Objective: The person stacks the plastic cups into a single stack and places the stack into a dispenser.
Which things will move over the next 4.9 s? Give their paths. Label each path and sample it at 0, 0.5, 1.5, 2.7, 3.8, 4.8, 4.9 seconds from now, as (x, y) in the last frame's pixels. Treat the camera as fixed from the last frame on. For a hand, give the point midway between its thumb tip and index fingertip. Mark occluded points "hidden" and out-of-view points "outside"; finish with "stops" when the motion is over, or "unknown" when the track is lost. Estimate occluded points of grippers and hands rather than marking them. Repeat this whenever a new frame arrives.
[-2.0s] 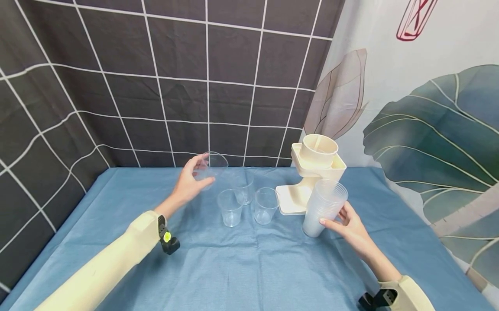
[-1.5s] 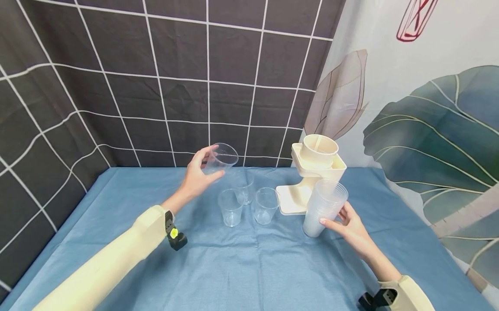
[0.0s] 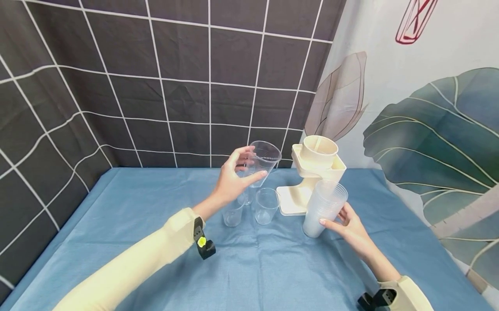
clear plastic cup: (260, 162) (273, 167) (301, 170) (324, 163) (334, 173) (333, 185) (333, 186)
left hand: (263, 160) (275, 165) (300, 169) (320, 162) (331, 171) (332, 178) (332, 179)

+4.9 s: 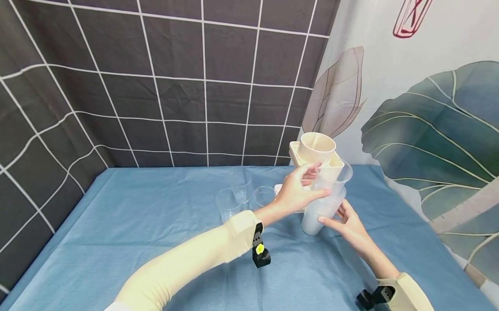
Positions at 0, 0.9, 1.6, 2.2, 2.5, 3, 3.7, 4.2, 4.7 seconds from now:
clear plastic cup: (331, 183) (329, 195) (328, 197) stops
left hand: (330, 177) (330, 182) (328, 185) (326, 187) (320, 193) (300, 192) (270, 189) (245, 191) (227, 191)

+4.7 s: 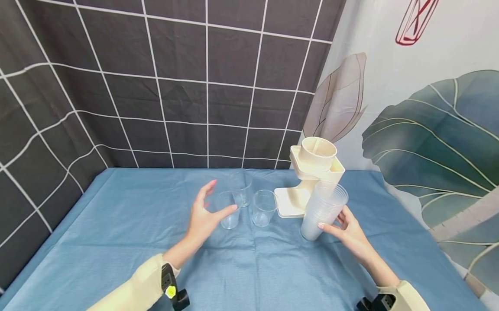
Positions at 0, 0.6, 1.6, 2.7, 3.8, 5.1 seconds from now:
clear plastic cup: (228, 210) (228, 210) (228, 209) (233, 213) (245, 215) (278, 215)
left hand: (227, 194) (227, 201) (231, 206) (234, 210) (246, 211) (282, 208)

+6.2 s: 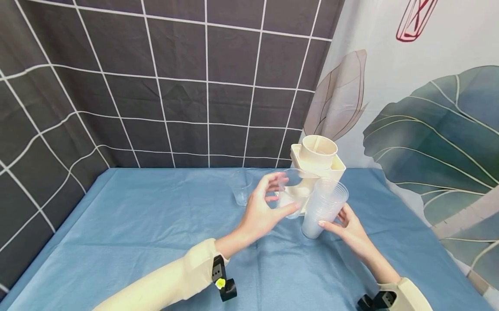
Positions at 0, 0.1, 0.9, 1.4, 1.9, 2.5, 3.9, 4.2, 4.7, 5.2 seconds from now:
clear plastic cup: (294, 192) (296, 189) (307, 176) (313, 169) (324, 165) (331, 167) (335, 179) (334, 183) (332, 190) (331, 194)
left hand: (295, 189) (296, 186) (306, 171) (311, 164) (318, 161) (327, 162) (334, 173) (332, 176) (332, 180) (330, 184)

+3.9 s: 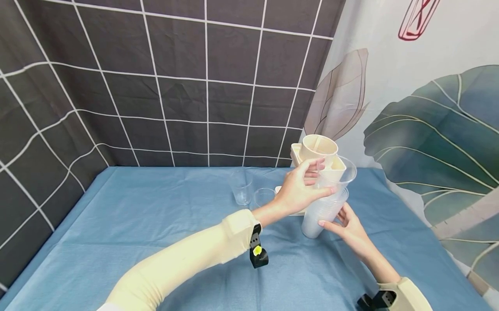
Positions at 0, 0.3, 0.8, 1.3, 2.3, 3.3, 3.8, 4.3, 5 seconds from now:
clear plastic cup: (335, 179) (334, 183) (333, 190) (331, 194) (329, 199) stops
left hand: (334, 173) (333, 176) (332, 180) (331, 185) (333, 187) (328, 187) (315, 193) (289, 195) (253, 191)

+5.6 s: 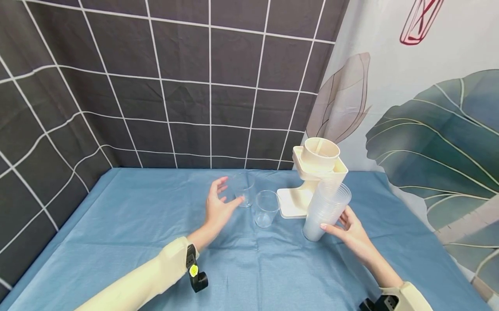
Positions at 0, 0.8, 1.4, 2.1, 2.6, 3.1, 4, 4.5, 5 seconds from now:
clear plastic cup: (243, 190) (243, 190) (243, 190) (243, 191) (240, 192) (237, 192) (247, 189) (256, 186) (267, 187)
left hand: (238, 189) (241, 188) (244, 187) (244, 188) (241, 186) (239, 184) (250, 183) (260, 183) (273, 184)

